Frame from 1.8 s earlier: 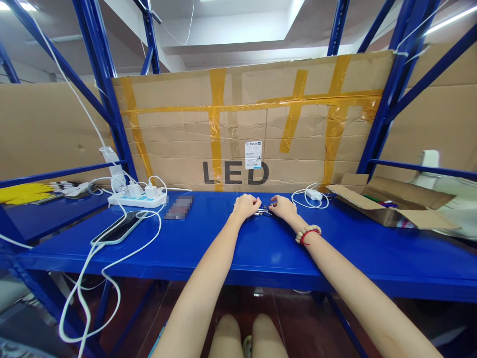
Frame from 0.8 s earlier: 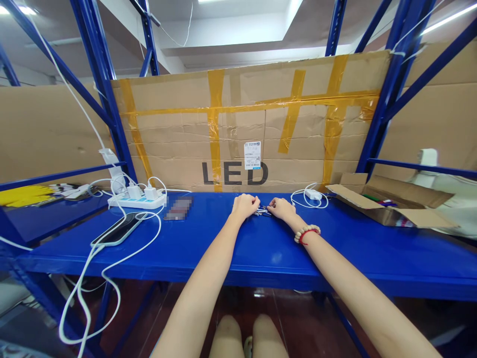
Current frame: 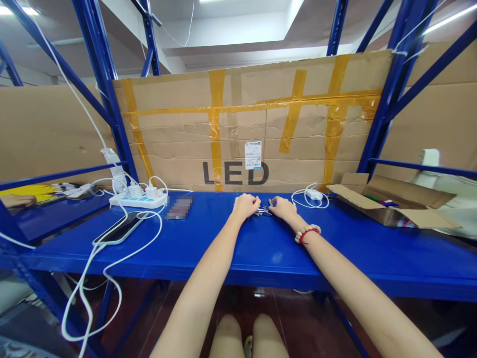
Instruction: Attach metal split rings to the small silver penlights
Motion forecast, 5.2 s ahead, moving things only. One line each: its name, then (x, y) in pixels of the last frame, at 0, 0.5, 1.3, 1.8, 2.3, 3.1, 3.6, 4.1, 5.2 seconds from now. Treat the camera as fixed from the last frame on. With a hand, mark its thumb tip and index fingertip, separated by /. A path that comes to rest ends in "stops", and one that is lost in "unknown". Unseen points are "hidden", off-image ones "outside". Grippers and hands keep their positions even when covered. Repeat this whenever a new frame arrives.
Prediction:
small silver penlight: hidden hidden hidden hidden (273, 191) (255, 187) (249, 188) (251, 189) (253, 197)
left hand: (258, 197)/(256, 207) (258, 197)/(256, 207) (258, 197)/(256, 206) (257, 197)/(256, 207) (257, 196)/(256, 206) (250, 194)/(255, 191) (248, 192)/(251, 190) (252, 189)/(250, 196) (252, 191)/(252, 199)
right hand: (271, 207)/(272, 202) (271, 207)/(272, 202) (269, 206)/(271, 209) (270, 201)/(272, 207) (280, 190)/(275, 190) (259, 191)/(252, 188) (255, 194)/(250, 185) (256, 194)/(252, 186) (254, 199)/(253, 198)

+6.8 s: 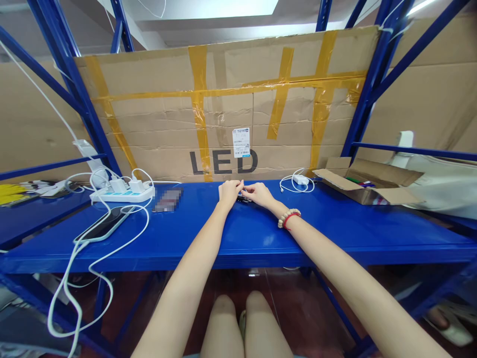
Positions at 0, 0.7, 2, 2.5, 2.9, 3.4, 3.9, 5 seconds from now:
small silver penlight: (242, 188) (242, 185) (250, 179) (256, 182) (253, 182) (244, 184) hidden hidden
left hand: (243, 181)/(241, 191) (242, 179)/(240, 190) (242, 179)/(241, 188) (238, 180)/(238, 189) (239, 179)/(240, 189) (240, 179)/(240, 188) (240, 180)/(242, 193) (254, 191)/(247, 190)
right hand: (241, 191)/(246, 198) (243, 187)/(242, 194) (251, 178)/(247, 182) (259, 185)/(253, 183) (252, 181)/(249, 186) (244, 182)/(242, 186) (250, 180)/(246, 182) (259, 187)/(259, 190)

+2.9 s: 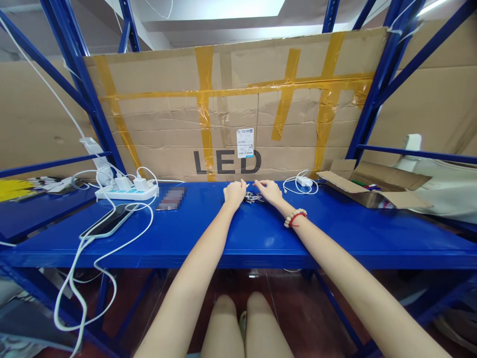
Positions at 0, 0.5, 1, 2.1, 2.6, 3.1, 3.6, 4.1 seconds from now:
left hand: (243, 180)/(243, 190) (244, 179)/(244, 188) (244, 180)/(245, 193) (257, 191)/(251, 190) (259, 201)/(254, 191) (253, 197)/(247, 192) (242, 186)/(238, 188) (239, 188)/(234, 193)
right hand: (255, 182)/(253, 187) (247, 182)/(246, 187) (254, 180)/(250, 182) (263, 188)/(263, 191) (259, 192)/(258, 195) (252, 193)/(252, 192) (251, 193)/(251, 194) (248, 199)/(248, 198)

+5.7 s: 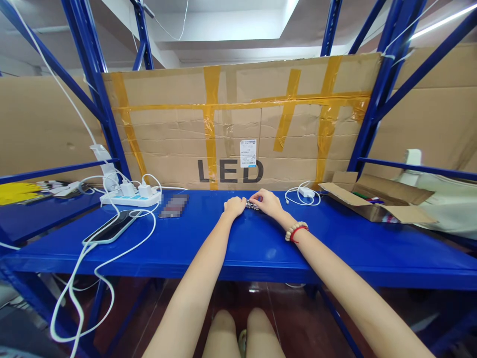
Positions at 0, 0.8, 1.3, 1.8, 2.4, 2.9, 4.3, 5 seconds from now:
left hand: (244, 197)/(243, 206) (242, 192)/(246, 203) (242, 191)/(245, 201) (238, 188)/(243, 198) (232, 185)/(233, 192) (234, 186)/(236, 193) (236, 186)/(241, 196) (245, 186)/(246, 199)
right hand: (250, 200)/(250, 201) (247, 197)/(246, 198) (247, 198)/(245, 200) (247, 197)/(245, 194) (245, 211)/(241, 207) (246, 210)/(244, 209) (249, 201)/(249, 201) (249, 192)/(246, 193)

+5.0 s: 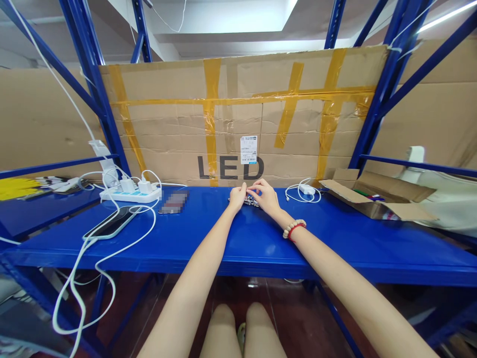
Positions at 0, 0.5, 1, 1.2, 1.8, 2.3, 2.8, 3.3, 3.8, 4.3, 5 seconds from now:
small silver penlight: hidden hidden hidden hidden hidden hidden (245, 199) (242, 211) (239, 220) (241, 216) (244, 210)
left hand: (245, 183)/(246, 196) (245, 185)/(245, 196) (241, 185)/(244, 194) (241, 186)/(243, 193) (243, 186)/(246, 193) (243, 186)/(246, 194) (245, 185)/(248, 195) (241, 187)/(244, 197) (240, 189)/(246, 199) (238, 191)/(240, 200) (242, 193)/(240, 201)
right hand: (249, 189)/(246, 190) (248, 192)/(246, 193) (250, 202)/(250, 202) (249, 205)/(249, 204) (249, 205)/(250, 204) (249, 205)/(250, 204) (249, 205)/(249, 205) (248, 205)/(249, 205) (247, 204)/(249, 204) (240, 231)/(235, 226) (245, 214)/(248, 212)

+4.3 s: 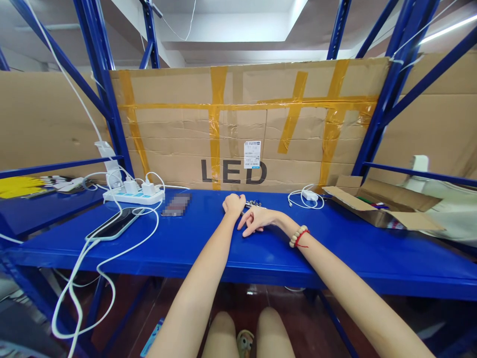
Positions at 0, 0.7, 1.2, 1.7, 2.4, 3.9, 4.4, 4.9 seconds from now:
small silver penlight: (244, 220) (247, 215) (250, 214) (253, 198) (249, 197) (245, 198) (241, 201) (245, 202)
left hand: (242, 195)/(243, 205) (245, 198)/(242, 206) (247, 197)/(245, 205) (243, 186)/(247, 202) (249, 190)/(248, 200) (243, 191)/(245, 196) stops
right hand: (244, 236)/(238, 230) (249, 219)/(251, 217) (248, 214)/(248, 213) (249, 197)/(248, 197) (249, 198)/(246, 197) (245, 198)/(245, 198) (256, 191)/(252, 189) (262, 203)/(259, 200)

